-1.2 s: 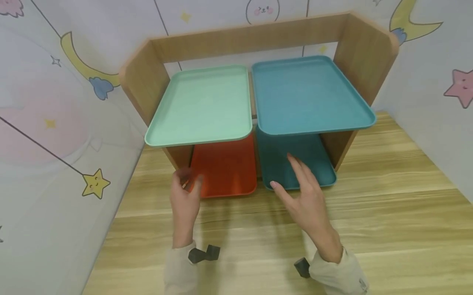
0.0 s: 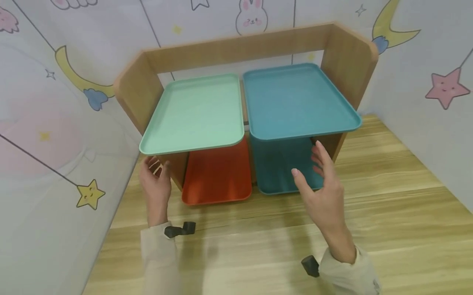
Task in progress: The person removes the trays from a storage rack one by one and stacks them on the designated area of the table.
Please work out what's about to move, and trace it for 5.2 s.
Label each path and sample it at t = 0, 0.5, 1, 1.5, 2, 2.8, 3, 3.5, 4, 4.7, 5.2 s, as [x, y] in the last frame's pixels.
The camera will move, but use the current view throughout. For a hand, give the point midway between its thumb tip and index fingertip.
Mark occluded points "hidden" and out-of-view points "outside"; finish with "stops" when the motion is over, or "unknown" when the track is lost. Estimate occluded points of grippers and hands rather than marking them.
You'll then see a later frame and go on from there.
left hand: [158, 158] [158, 154] [157, 147] stops
right hand: [300, 158] [315, 151] [335, 140] [352, 125] [351, 116] [342, 116] [344, 116] [345, 117] [352, 120] [354, 123] [362, 127]

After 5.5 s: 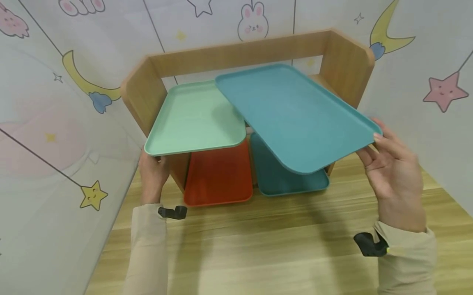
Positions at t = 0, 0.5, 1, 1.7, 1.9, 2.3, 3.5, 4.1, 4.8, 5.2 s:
large teal-blue tray: [293, 113] [287, 125] [282, 141] [270, 179] [268, 192] [265, 207] [267, 239] [263, 246] [260, 253] [257, 255]
right hand: [364, 128] [366, 130] [367, 135] [357, 148] [351, 153] [345, 160] [327, 181] [314, 189] [302, 197] [298, 199]

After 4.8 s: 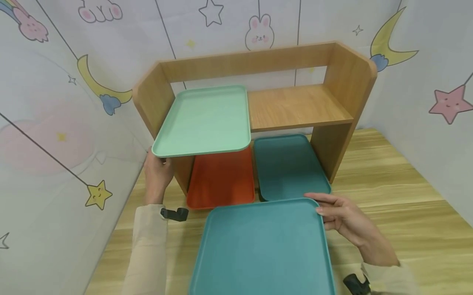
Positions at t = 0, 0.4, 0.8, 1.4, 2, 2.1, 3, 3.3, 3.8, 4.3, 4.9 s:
right hand: [306, 201] [301, 203] [299, 204] [300, 205] [299, 210] [299, 211] stops

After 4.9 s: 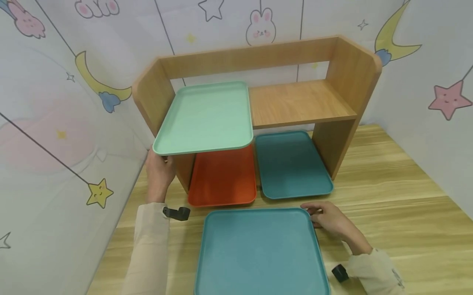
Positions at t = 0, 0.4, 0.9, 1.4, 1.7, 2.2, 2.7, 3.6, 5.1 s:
right hand: [301, 211] [300, 211] [301, 211] [299, 208] [300, 198] [297, 181] [290, 164] [264, 135] [242, 129]

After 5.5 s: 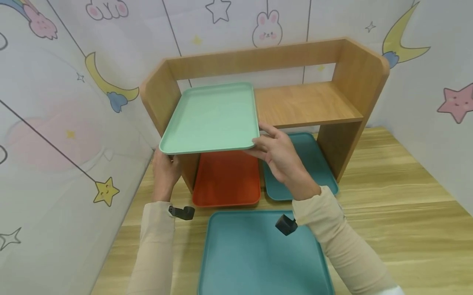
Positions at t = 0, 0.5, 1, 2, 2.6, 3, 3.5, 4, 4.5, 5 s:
mint green tray: [214, 116] [218, 116] [229, 120] [242, 129] [240, 141] [240, 149] [242, 159] [243, 173] [246, 188] [254, 202]
right hand: [250, 129] [261, 132] [276, 137] [298, 148] [305, 152] [308, 156] [314, 159] [315, 165] [314, 171] [317, 176]

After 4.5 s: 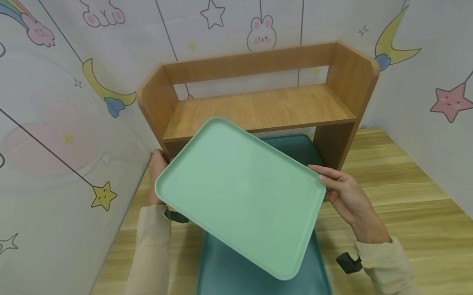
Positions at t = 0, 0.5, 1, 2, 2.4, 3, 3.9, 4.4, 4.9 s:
mint green tray: [242, 190] [251, 204] [259, 217] [265, 238] [263, 246] [262, 250] stops
right hand: [308, 172] [312, 176] [314, 183] [305, 192] [298, 198] [294, 202] stops

